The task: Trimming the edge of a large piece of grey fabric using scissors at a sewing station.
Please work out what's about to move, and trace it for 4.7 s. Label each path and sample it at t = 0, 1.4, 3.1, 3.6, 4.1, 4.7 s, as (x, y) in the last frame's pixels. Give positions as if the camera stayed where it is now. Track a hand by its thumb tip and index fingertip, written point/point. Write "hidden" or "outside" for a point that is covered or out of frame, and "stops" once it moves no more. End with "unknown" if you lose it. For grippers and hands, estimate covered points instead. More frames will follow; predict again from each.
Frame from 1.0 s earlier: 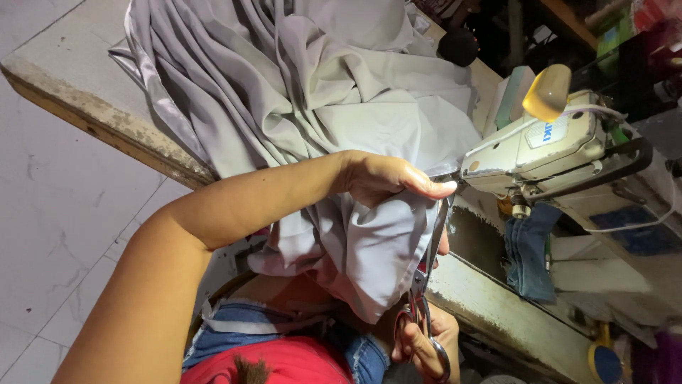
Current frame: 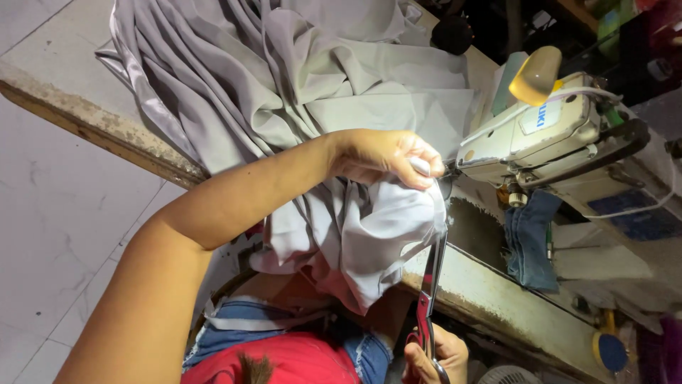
large grey fabric: (314, 112) (315, 115) (307, 119) (313, 115) (310, 122) (306, 127)
metal tailor's scissors: (426, 301) (423, 291) hidden hidden (441, 346) (414, 316)
left hand: (429, 193)/(423, 177) (442, 180)/(436, 227) (441, 178)/(438, 185) (438, 193)/(427, 200) (439, 207)/(419, 217) (440, 212)/(423, 242)

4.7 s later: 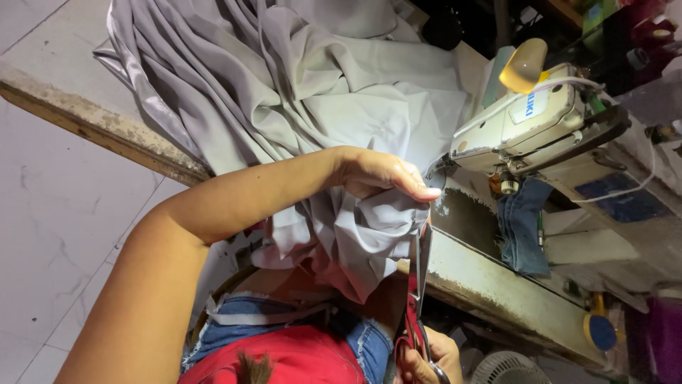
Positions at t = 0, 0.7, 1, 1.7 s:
metal tailor's scissors: (413, 299) (415, 293) (414, 284) (449, 315)
left hand: (435, 197)/(421, 226) (441, 189)/(421, 230) (440, 192)/(429, 224) (422, 186)/(408, 182)
right hand: (405, 351)/(406, 367) (409, 344)/(400, 356) (407, 335)/(404, 350) (436, 372)/(433, 367)

